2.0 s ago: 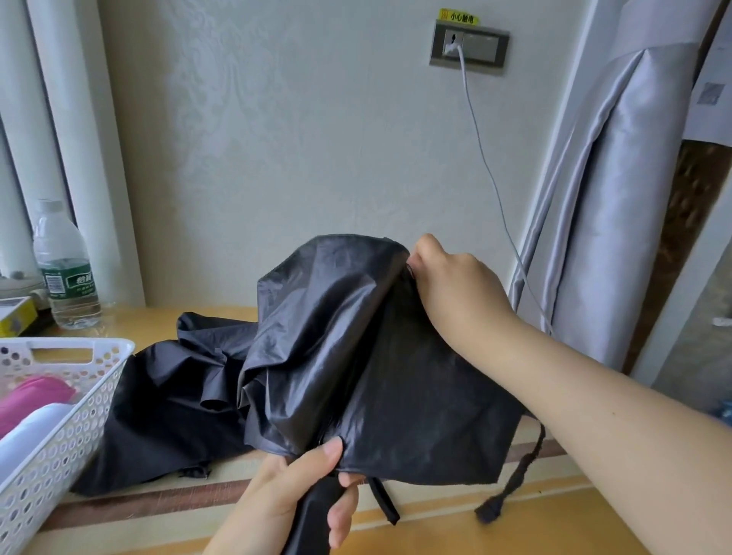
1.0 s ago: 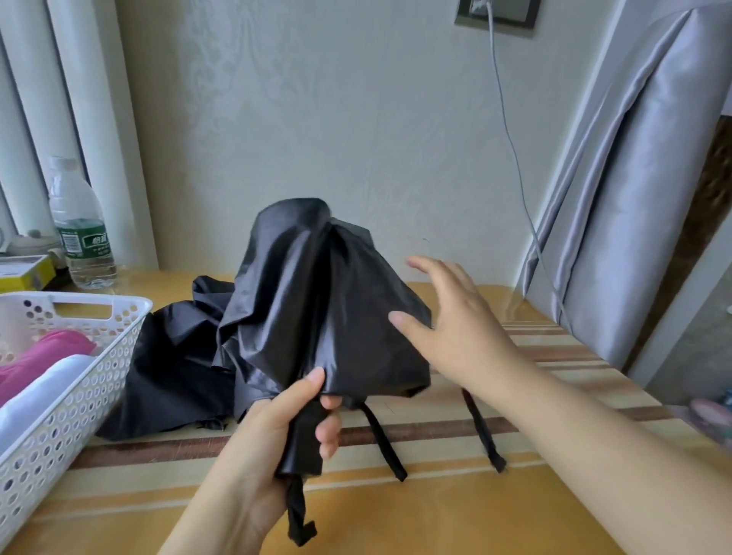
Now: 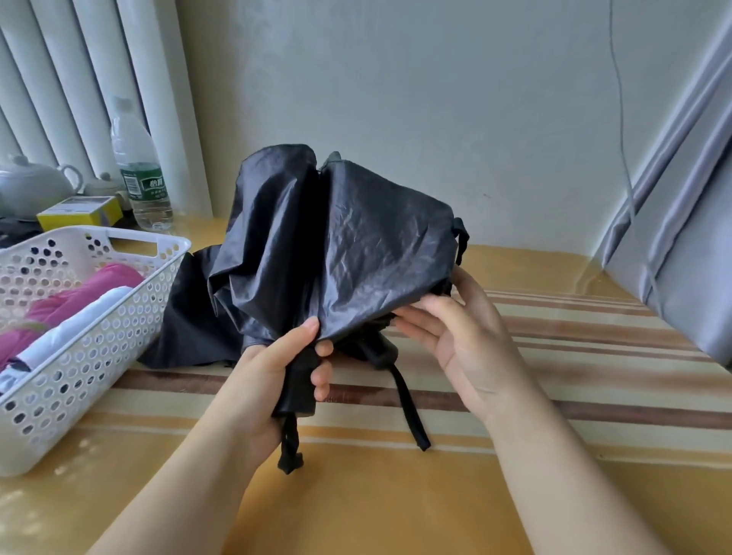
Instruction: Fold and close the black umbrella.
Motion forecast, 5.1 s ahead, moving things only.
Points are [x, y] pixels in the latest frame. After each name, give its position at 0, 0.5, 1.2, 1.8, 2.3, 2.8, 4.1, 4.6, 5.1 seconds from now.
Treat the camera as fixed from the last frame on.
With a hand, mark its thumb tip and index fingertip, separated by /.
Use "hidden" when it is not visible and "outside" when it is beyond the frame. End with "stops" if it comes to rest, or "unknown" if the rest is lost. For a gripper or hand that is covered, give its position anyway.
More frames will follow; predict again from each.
black folding umbrella with dark green tip: [323, 261] [334, 267] [327, 271] [330, 267] [339, 279] [355, 275] [378, 282] [401, 283] [378, 276]
left hand: [326, 320]/[326, 346] [339, 329]/[342, 354] [332, 317]/[342, 342] [333, 319]/[343, 342] [347, 318]/[365, 335] [368, 321]/[376, 345] [399, 367]/[396, 361] [408, 361]/[380, 352] [384, 353]/[370, 349]
right hand: [411, 296]/[417, 260] [430, 313]/[427, 297] [413, 316]/[441, 294] [434, 297]/[418, 295] [436, 332]/[460, 333] [462, 285]/[438, 315] [360, 334]/[395, 309] [369, 339]/[385, 309] [416, 313]/[423, 290]

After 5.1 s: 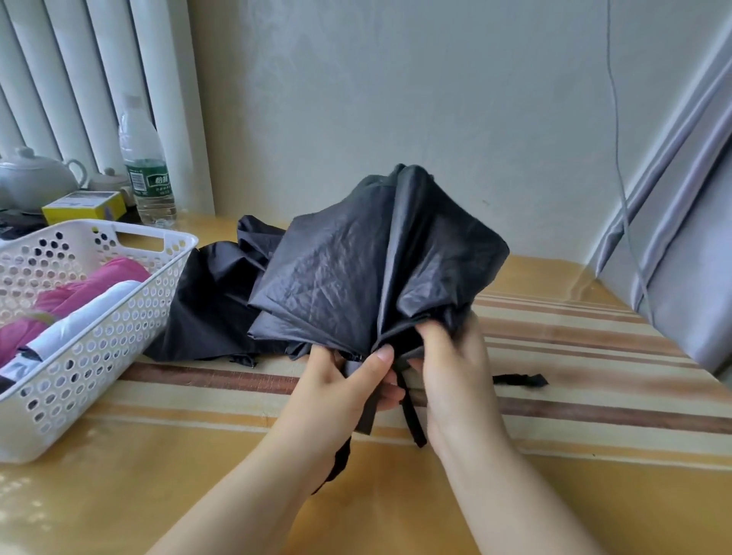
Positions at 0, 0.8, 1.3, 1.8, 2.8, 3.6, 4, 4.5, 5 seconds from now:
black folding umbrella with dark green tip: [383, 275] [376, 281] [350, 274] [382, 304] [384, 315] [381, 289] [371, 287] [378, 285] [374, 280]
left hand: [388, 349]/[374, 346] [389, 357]/[410, 366] [353, 320]/[355, 336] [363, 336]/[361, 367] [364, 337]/[359, 374] [337, 309]/[369, 345] [324, 307]/[349, 346] [354, 326]/[362, 352] [333, 312]/[364, 339]
right hand: [420, 312]/[426, 290] [459, 282]/[458, 300] [459, 311]/[472, 302] [482, 308]/[441, 347] [449, 427]/[414, 398] [507, 305]/[458, 304] [443, 396]/[429, 370] [515, 382]/[446, 333] [499, 293]/[472, 281]

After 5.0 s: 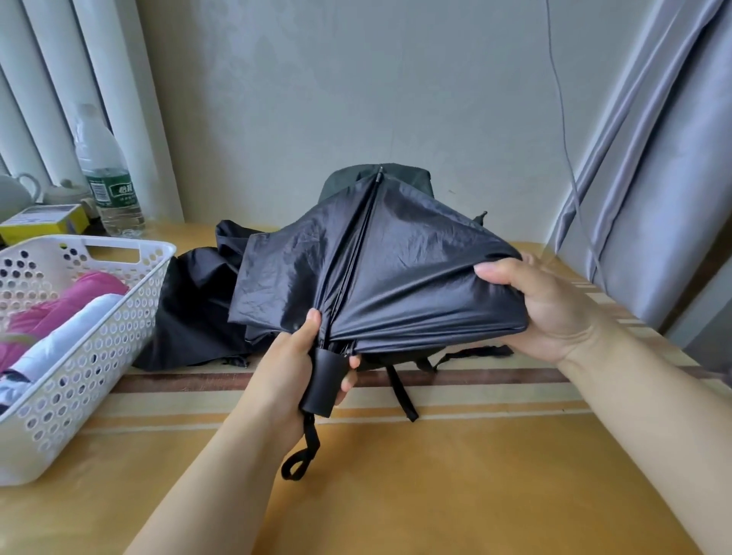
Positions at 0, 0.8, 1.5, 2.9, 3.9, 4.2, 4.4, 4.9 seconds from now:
black folding umbrella with dark green tip: [359, 272] [358, 273] [359, 271] [317, 267] [372, 260] [390, 268] [396, 278] [390, 270]
left hand: [322, 306]/[353, 328] [312, 304]/[339, 336] [353, 332]/[361, 362] [334, 313]/[340, 336] [378, 344]/[366, 353] [374, 350]/[375, 357] [385, 356]/[379, 378] [385, 347]/[387, 361]
right hand: [472, 274]/[448, 265] [497, 327]/[449, 312] [482, 261]/[475, 245] [429, 295]/[423, 278] [447, 181]/[433, 204] [452, 183]/[451, 172] [459, 159]/[457, 163] [467, 152]/[468, 185]

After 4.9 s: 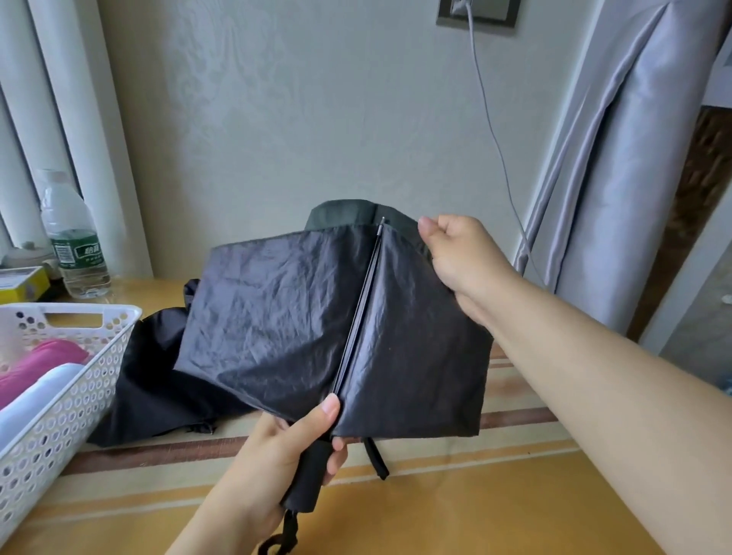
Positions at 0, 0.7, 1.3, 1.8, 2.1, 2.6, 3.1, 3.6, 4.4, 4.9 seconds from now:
black folding umbrella with dark green tip: [350, 332] [348, 342] [353, 323] [346, 321] [356, 327] [355, 343] [376, 394] [366, 391] [350, 475] [365, 476]
left hand: [345, 411]/[349, 424] [365, 393]/[356, 414] [359, 388]/[343, 395] [347, 382]/[357, 412] [351, 396]/[351, 412] [340, 399]/[336, 399] [330, 440]/[331, 429] [298, 441]/[287, 458] [294, 452]/[252, 468] [369, 496]/[360, 443]
right hand: [417, 218]/[419, 248] [399, 210]/[409, 202] [348, 329]/[367, 317] [354, 319]/[351, 305] [339, 333]/[389, 321] [361, 327]/[394, 317] [445, 400]/[428, 373] [418, 404]/[416, 365] [419, 445]/[450, 420] [435, 450]/[445, 412]

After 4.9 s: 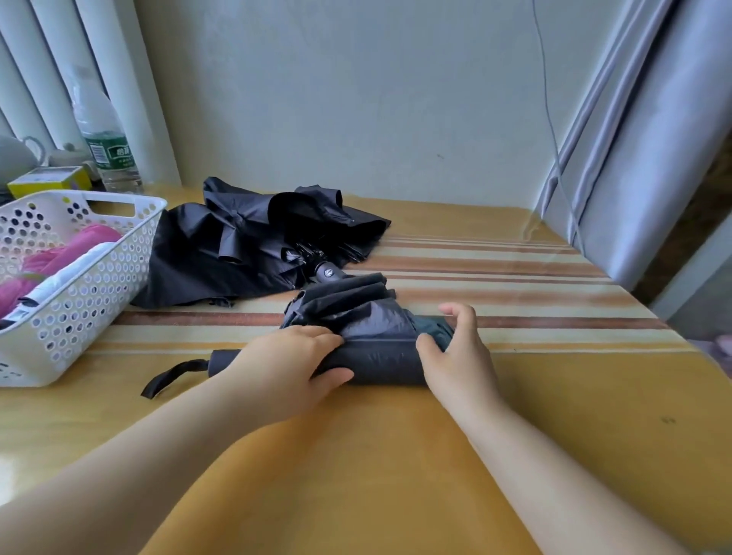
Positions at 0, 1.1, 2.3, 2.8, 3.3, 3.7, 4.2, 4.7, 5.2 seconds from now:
black folding umbrella with dark green tip: [357, 346] [363, 330] [343, 341] [338, 331] [333, 361] [331, 362] [341, 369] [333, 374] [327, 388]
left hand: [357, 357]/[355, 321] [323, 354]/[324, 319] [282, 363]/[298, 330] [353, 350]/[332, 311] [339, 383]/[320, 352] [273, 399]/[291, 352] [283, 357]/[319, 329] [287, 381]/[306, 354] [312, 409]/[324, 368]
right hand: [421, 332]/[437, 303] [376, 354]/[393, 308] [364, 392]/[381, 353] [367, 346]/[364, 314] [360, 377]/[359, 344] [355, 385]/[366, 358] [375, 391]/[364, 373] [372, 401]/[366, 373] [335, 341]/[321, 308]

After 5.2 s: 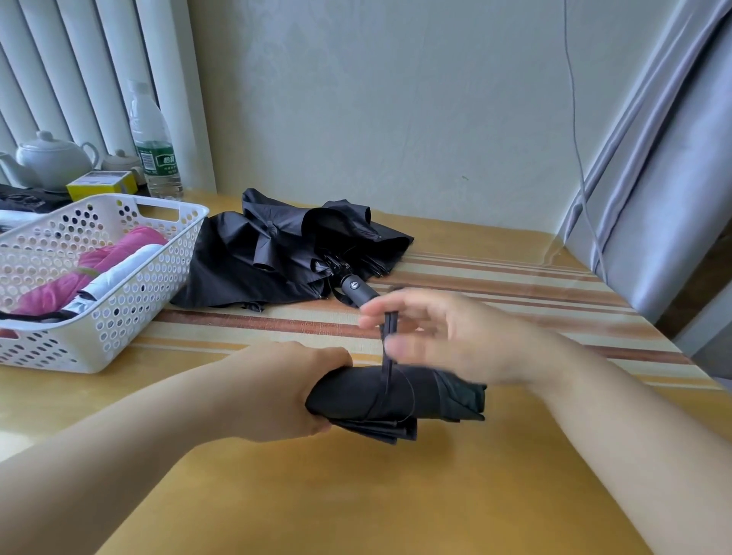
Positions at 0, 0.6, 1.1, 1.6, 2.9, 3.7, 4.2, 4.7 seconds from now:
black folding umbrella with dark green tip: [355, 397] [342, 390] [321, 349] [318, 348] [337, 319] [346, 309] [330, 310] [332, 310]
left hand: [338, 416]/[350, 378] [360, 410]/[350, 385] [342, 364]/[342, 363] [342, 360]/[345, 365] [365, 328]/[362, 338] [389, 359]/[360, 319] [360, 330]/[342, 332] [354, 347]/[359, 326]
right hand: [368, 353]/[354, 321] [375, 284]/[370, 245] [375, 349]/[364, 344] [378, 350]/[359, 332] [366, 277]/[339, 298] [367, 284]/[364, 308] [376, 279]/[376, 296] [376, 293]/[357, 294]

